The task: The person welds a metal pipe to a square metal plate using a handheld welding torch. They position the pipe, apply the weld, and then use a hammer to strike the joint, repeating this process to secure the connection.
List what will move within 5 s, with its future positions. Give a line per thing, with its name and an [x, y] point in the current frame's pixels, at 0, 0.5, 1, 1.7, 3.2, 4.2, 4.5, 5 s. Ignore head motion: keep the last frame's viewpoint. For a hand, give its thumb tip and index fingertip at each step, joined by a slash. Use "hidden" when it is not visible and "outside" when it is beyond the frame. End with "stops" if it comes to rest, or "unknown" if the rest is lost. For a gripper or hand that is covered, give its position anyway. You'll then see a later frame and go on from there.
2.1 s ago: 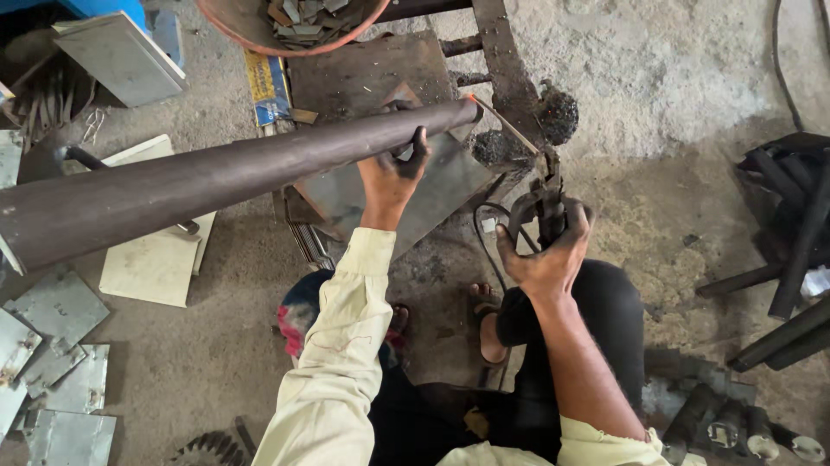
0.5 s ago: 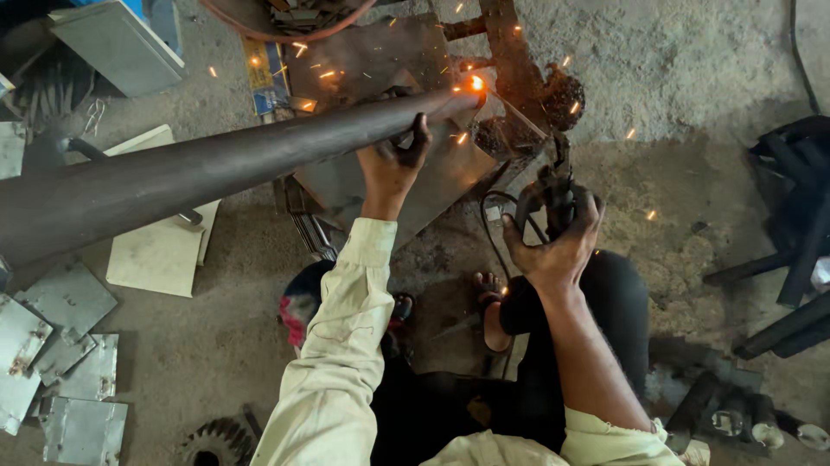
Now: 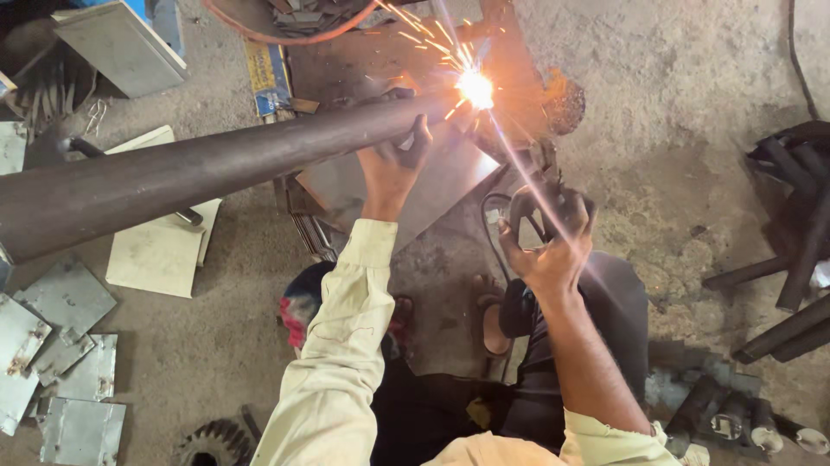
metal pipe with attached square plate: [305, 144] [305, 146] [307, 142] [304, 143] [301, 143] [325, 134] [353, 45] [409, 48]
black welding electrode holder: [550, 197] [549, 200] [548, 195] [551, 218] [538, 221] [578, 196] [579, 202] [518, 208]
left hand: [422, 116]/[407, 101] [424, 120]/[405, 105] [424, 118]/[408, 104] [423, 118]/[401, 99] [424, 116]/[398, 94] [404, 96]/[354, 107] [419, 63]/[368, 27] [402, 15]/[393, 8]
right hand: [507, 225]/[536, 195] [500, 218]/[567, 191] [508, 219]/[533, 189] [503, 237]/[561, 204] [494, 234]/[528, 210] [554, 194]/[580, 186] [552, 199]/[578, 192] [480, 217]/[526, 194]

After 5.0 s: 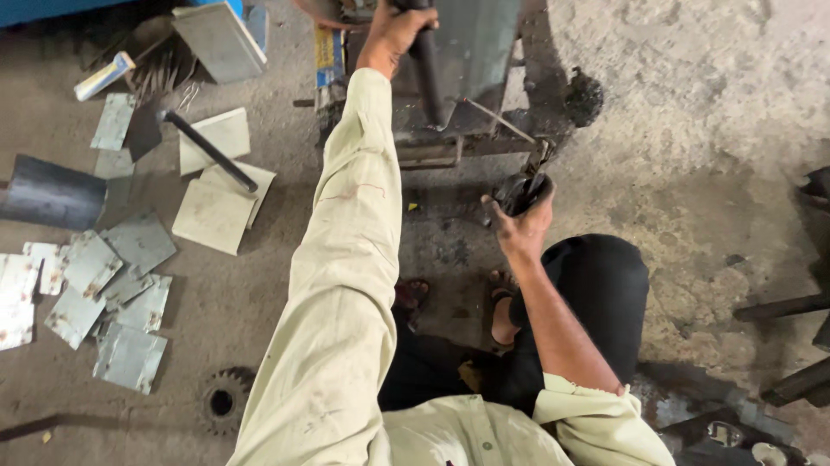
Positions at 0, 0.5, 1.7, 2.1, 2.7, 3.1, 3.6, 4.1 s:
metal pipe with attached square plate: [438, 45] [446, 57] hidden hidden [447, 64] [429, 62] [443, 198] [470, 246]
black welding electrode holder: [524, 189] [504, 195] [531, 170] [527, 168] [617, 178] [679, 239] [710, 324] [708, 296]
left hand: [434, 17]/[427, 11] [434, 21]/[428, 32] unknown
right hand: [487, 195]/[532, 177] [471, 206]/[508, 187] [500, 184]/[523, 160] [497, 185]/[527, 155] [598, 169]/[629, 166] [734, 234]/[696, 218] [721, 300]/[705, 312] [479, 270]/[484, 266]

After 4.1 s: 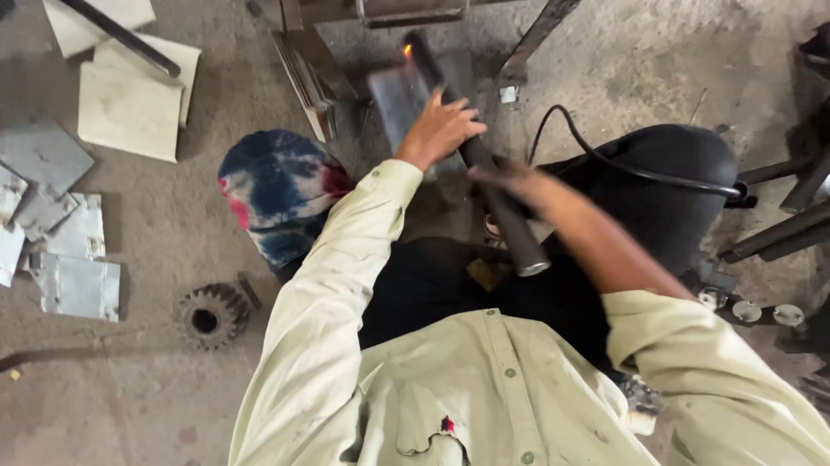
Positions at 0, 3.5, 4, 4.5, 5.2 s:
metal pipe with attached square plate: [460, 140] [446, 171] [448, 165] [442, 163] [446, 156]
right hand: [479, 174]/[479, 165] [449, 184]/[445, 187] [452, 187]/[448, 193] [455, 189]/[447, 197] [453, 162]/[442, 180]

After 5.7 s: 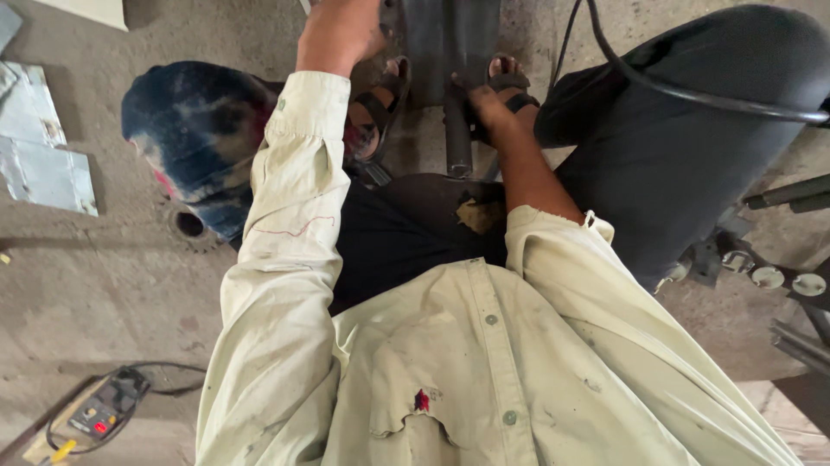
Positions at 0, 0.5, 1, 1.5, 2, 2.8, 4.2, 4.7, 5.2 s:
metal pipe with attached square plate: [453, 58] [445, 69] [449, 68] [434, 65] [429, 63] [434, 67] [451, 61] [444, 57] [460, 58]
small hammer: [389, 18] [385, 18] [378, 22] [383, 3] outside [363, 9] [347, 6] hidden hidden
left hand: [372, 34]/[371, 2] [370, 37]/[370, 8] [365, 35]/[363, 15] [379, 35]/outside [365, 35]/outside [367, 41]/outside [354, 36]/[348, 2] [455, 53]/[413, 41] [490, 37]/[488, 41]
right hand: [456, 74]/[449, 97] [456, 91]/[454, 102] [474, 82]/[469, 94] [448, 104]/[446, 104] [441, 111]/[450, 96] [442, 104]/[444, 96] outside outside [498, 16]/[485, 17]

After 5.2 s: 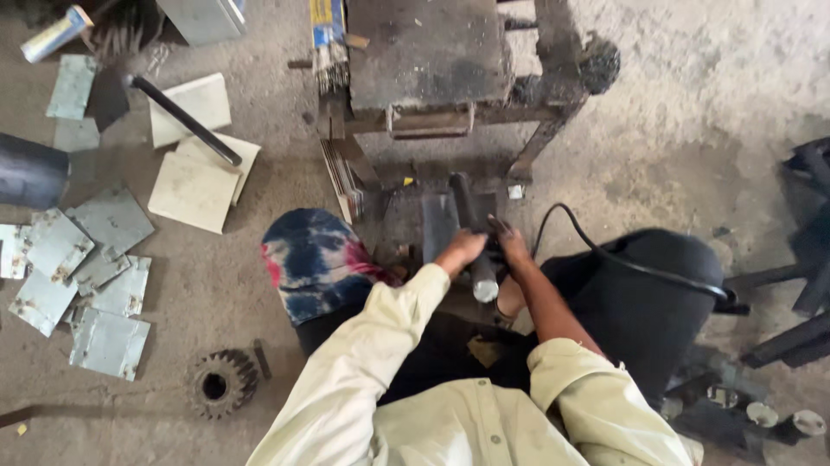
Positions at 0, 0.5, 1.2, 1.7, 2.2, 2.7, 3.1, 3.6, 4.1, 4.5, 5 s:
metal pipe with attached square plate: [469, 233] [515, 272] [472, 26] outside outside stops
black welding electrode holder: [731, 304] [731, 304] [731, 304] [731, 304] [731, 304] [731, 304] [669, 233] [676, 116] [634, 107] [603, 100] [638, 112]
small flat metal piece: hidden hidden hidden hidden [366, 63] [390, 78] [406, 94] [417, 81] [422, 90] [435, 54] [444, 59]
left hand: [488, 232]/[487, 236] [526, 290]/[537, 274] outside [368, 39]/[367, 23] [372, 73]/[360, 68] [387, 91]/[380, 89] [401, 104]/[394, 103] [409, 93]/[406, 90] [420, 108]/[401, 107] [433, 73]/[415, 78] [443, 85]/[431, 82]
right hand: [493, 220]/[485, 222] [535, 212]/[518, 223] outside outside [584, 111]/[584, 94] [698, 267]/[646, 280] [670, 219]/[640, 231] [713, 118]/[667, 109] [621, 109]/[651, 94] [555, 121]/[632, 71] [585, 128]/[664, 86]

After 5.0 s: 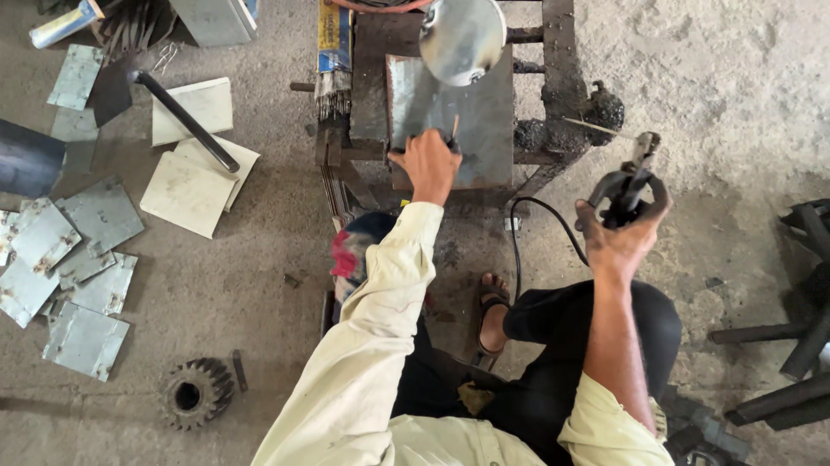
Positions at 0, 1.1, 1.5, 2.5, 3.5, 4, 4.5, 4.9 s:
black welding electrode holder: [628, 192] [622, 195] [624, 199] [633, 199] [550, 165] [518, 132] stops
small flat metal piece: [455, 128] [455, 62] [454, 63] hidden hidden [435, 66] stops
left hand: [453, 150]/[442, 146] [459, 87]/[451, 83] [456, 85]/[450, 83] [445, 84]/[443, 80] [435, 69]/[422, 51] [442, 90]/[427, 83] [445, 86]/[429, 86] [448, 87]/[435, 87]
right hand: [580, 205]/[651, 179] [586, 209]/[644, 181] [590, 210]/[640, 189] [575, 206]/[656, 191] [552, 137]/[566, 142] [498, 121]/[525, 130] stops

